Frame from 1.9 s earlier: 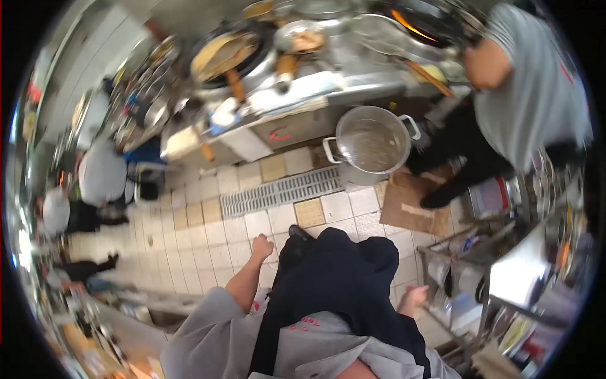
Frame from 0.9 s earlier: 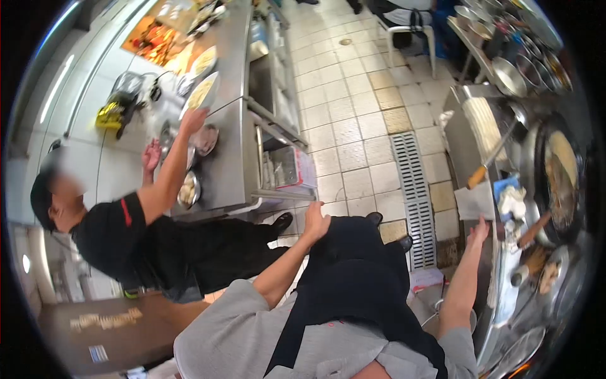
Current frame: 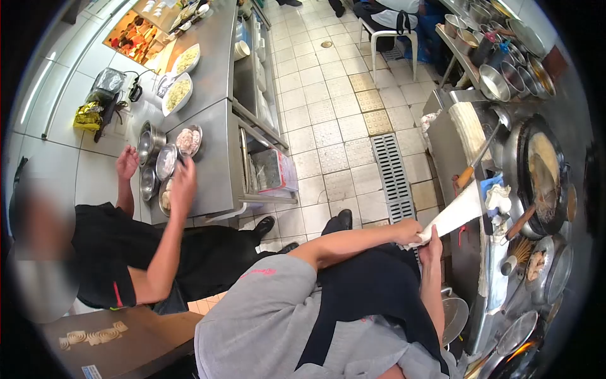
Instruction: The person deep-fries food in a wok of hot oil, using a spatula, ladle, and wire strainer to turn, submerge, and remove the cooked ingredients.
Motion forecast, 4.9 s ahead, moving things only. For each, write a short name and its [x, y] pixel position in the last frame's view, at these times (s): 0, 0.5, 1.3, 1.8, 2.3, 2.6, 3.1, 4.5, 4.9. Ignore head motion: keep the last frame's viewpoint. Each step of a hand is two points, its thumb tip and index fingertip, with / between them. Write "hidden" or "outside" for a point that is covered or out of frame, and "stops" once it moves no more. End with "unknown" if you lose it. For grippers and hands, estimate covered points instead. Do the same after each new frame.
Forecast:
long white towel: [456, 212] [458, 220] [457, 222] [456, 219] [457, 224] [455, 222] [457, 225] [452, 220] [453, 215]
steel bowl of raw pink meat: [188, 140] [188, 140] [195, 162] [205, 183] stops
steel bowl of pale food chunks: [168, 197] [168, 197] [168, 197] [168, 197] [166, 194] [183, 136] [200, 133] stops
left hand: [419, 241]/[416, 237] [236, 147]/[239, 149] [201, 177]/[202, 179] [188, 207]/[191, 209] [170, 204]/[170, 206] [186, 152]/[185, 152] [208, 134]/[212, 135] [277, 138]/[273, 132] [414, 243]/[422, 231]
right hand: [435, 226]/[429, 224] [431, 241]/[429, 240] [429, 236]/[426, 239] [428, 231]/[427, 234] [432, 239]/[431, 241] [428, 236]/[428, 238] [432, 243]/[431, 244] [423, 240]/[421, 242] [432, 234]/[429, 229]

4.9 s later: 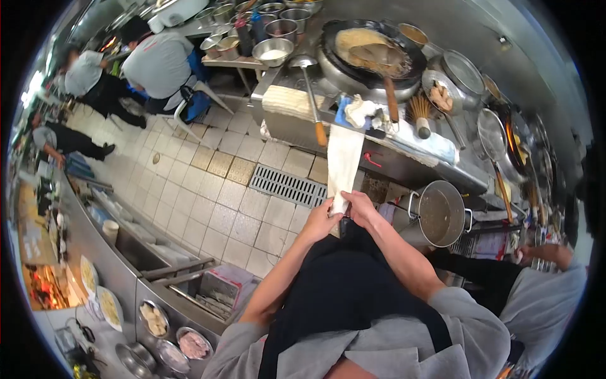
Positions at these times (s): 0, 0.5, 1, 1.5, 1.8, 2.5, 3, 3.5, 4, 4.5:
long white towel: [344, 161] [337, 160] [346, 165] [345, 167] [344, 166] [340, 163] [347, 145] stops
left hand: [340, 215]/[335, 200] [320, 212]/[318, 212] [344, 218]/[341, 218] [342, 220]/[339, 218] [337, 219]/[333, 218] [324, 217]/[322, 214] [286, 275]/[282, 271] [293, 283]/[292, 281] [283, 281]/[284, 280] [290, 281]/[289, 281]
right hand: [344, 193]/[338, 193] [373, 192]/[377, 189] [368, 167]/[369, 160] [367, 170]/[371, 164] [365, 170]/[370, 160] [391, 119]/[403, 108] [411, 95]/[411, 84] [420, 90]/[417, 80] [421, 90]/[418, 78] [406, 110]/[408, 94]

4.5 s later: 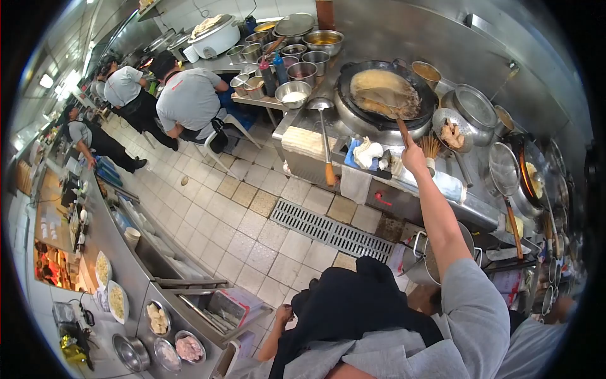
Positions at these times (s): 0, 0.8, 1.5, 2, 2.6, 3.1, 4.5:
right hand: [408, 151]/[410, 135] [412, 146]/[412, 131] [411, 124]/[410, 118] [411, 133]/[411, 123] [404, 147]/[411, 135] [406, 150]/[417, 139] [385, 264]/[391, 261]

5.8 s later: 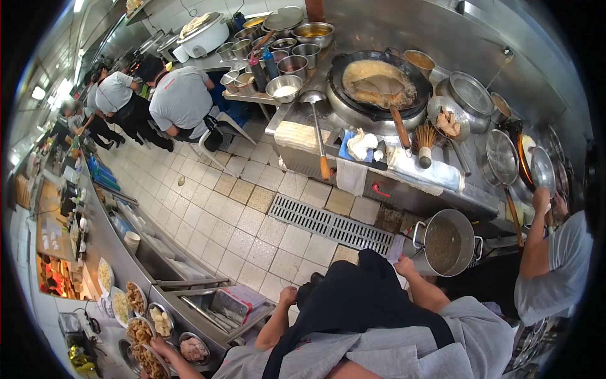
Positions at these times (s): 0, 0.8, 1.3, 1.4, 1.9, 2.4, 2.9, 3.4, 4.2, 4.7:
left hand: [296, 291]/[296, 290] [299, 290]/[297, 289] [301, 291]/[300, 289] [301, 292]/[300, 290] [302, 290]/[301, 289] [301, 288]/[301, 289] [292, 290]/[291, 292] [283, 284]/[284, 291] [284, 306]/[280, 304] [289, 312]/[286, 317]
right hand: [395, 265]/[398, 263] [394, 263]/[398, 262] [394, 264]/[397, 262] [392, 263]/[395, 261] [389, 261]/[393, 260] [389, 262]/[392, 259] [390, 259]/[393, 258] [391, 262]/[394, 262] [317, 162]/[325, 165] [314, 162]/[317, 161]

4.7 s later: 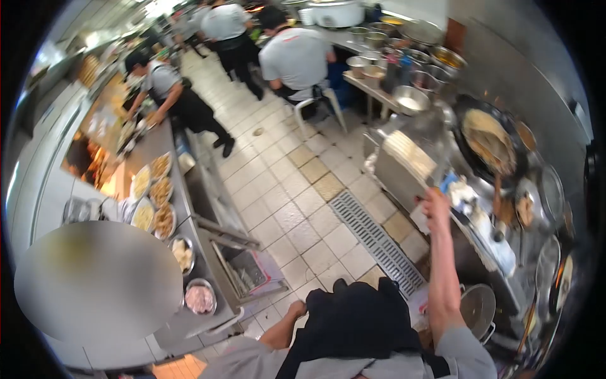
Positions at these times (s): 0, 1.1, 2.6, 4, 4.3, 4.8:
wire strainer with short wooden handle: [492, 147] [492, 147] [478, 102] [503, 115] [511, 120] [515, 127]
long steel ladle with wooden grip: [441, 116] [539, 173] [513, 127] [529, 106] [524, 105] [532, 108]
batch of fried meat pieces: hidden hidden hidden [534, 124] [541, 132] [546, 139]
left hand: [308, 306]/[302, 309] [506, 231]/[505, 209] [494, 142]/[488, 144] [505, 145]/[504, 148] [508, 154]/[508, 159] [504, 171]/[504, 174]
right hand: [428, 190]/[430, 191] [496, 275]/[500, 270] [519, 167]/[520, 171] [538, 193]/[538, 190] [534, 199]/[533, 191] [535, 213]/[536, 202]

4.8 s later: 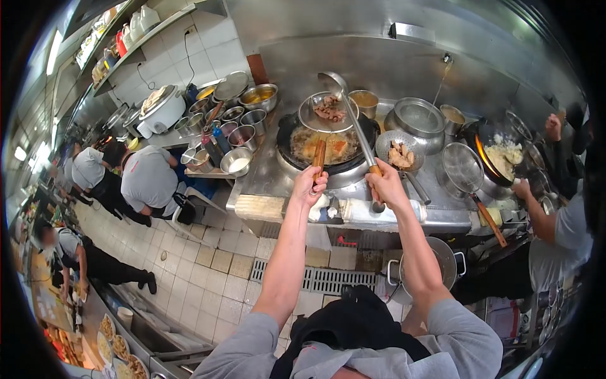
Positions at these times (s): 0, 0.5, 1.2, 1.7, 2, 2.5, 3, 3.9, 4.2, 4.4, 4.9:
wire strainer with short wooden handle: [328, 112] [334, 108] [305, 107] [321, 134] [311, 140] stops
long steel ladle with wooden grip: [330, 81] [344, 92] [347, 105] [350, 101] [308, 107] [159, 254] outside [110, 269] [198, 170] [250, 174] [252, 173]
batch of fried meat pieces: [329, 108] [337, 93] [346, 106] [347, 100] [304, 108] [150, 269] hidden outside stops
left hand: [318, 168]/[321, 170] [327, 170]/[326, 168] [297, 176]/[291, 162] [287, 184]/[288, 167] [285, 189]/[275, 169] [265, 339]/[248, 334] outside outside/[258, 377] [260, 357]/[252, 349] [269, 347]/[260, 339] [277, 355]/[268, 350]
right hand: [368, 175]/[367, 164] [364, 164]/[359, 165] [387, 170]/[377, 167] [391, 161]/[381, 157] [361, 161]/[348, 158] [265, 259]/[250, 267] outside [201, 333]/[195, 314] [241, 271]/[245, 251] [259, 244]/[262, 233] [295, 199]/[295, 202]

